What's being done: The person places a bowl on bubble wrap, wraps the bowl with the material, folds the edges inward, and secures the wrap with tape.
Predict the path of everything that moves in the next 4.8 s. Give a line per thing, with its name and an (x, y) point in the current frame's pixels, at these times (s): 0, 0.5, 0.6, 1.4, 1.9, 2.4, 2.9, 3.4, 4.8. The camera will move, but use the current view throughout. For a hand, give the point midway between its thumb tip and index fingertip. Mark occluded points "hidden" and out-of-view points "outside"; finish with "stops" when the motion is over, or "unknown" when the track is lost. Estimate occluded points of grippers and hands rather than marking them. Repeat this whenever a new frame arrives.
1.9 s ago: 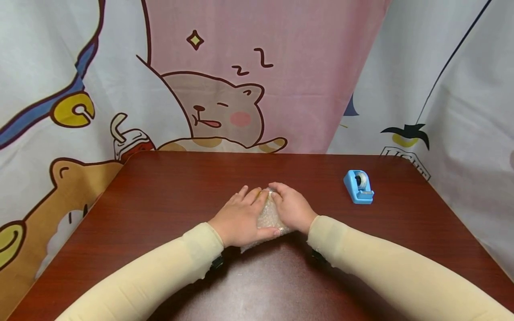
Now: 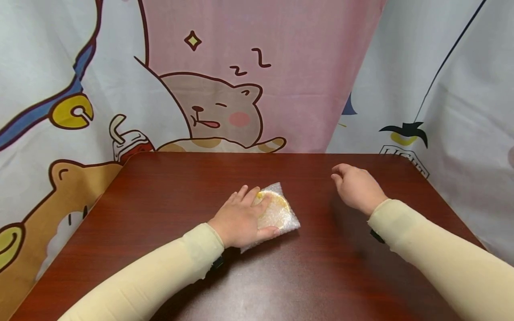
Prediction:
right hand: (339, 174) (373, 176) (374, 178) (374, 193) (373, 193) (374, 190) (373, 190) stops

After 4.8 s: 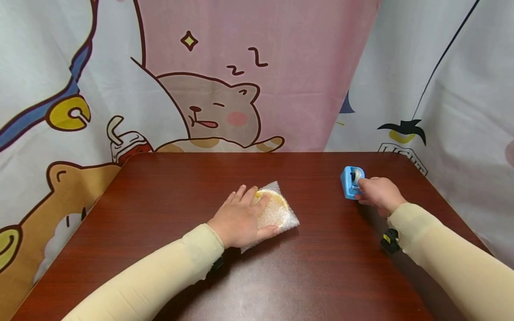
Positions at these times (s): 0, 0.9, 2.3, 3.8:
right hand: (369, 185) (363, 193) (364, 202) (367, 205)

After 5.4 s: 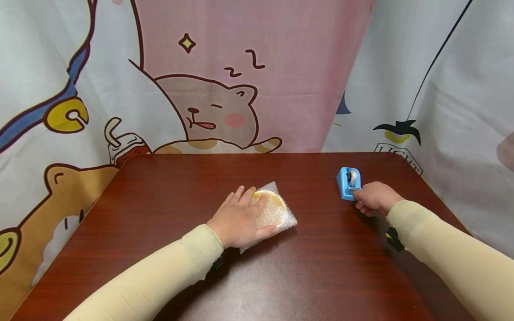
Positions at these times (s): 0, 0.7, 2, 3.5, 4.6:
strip of clear tape: (354, 190) (354, 190) (354, 191) (346, 196) (288, 207)
right hand: (363, 202) (364, 201) (364, 201) (354, 210) (303, 217)

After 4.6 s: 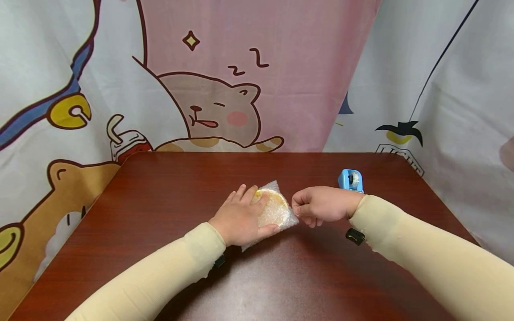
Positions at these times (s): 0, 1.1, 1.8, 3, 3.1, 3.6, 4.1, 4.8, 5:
strip of clear tape: (291, 206) (274, 207) (273, 211) (272, 214) (272, 214) (272, 214) (274, 214) (277, 212) (277, 212)
right hand: (305, 217) (285, 219) (283, 219) (287, 219) (287, 218) (286, 216) (287, 217) (293, 214) (293, 213)

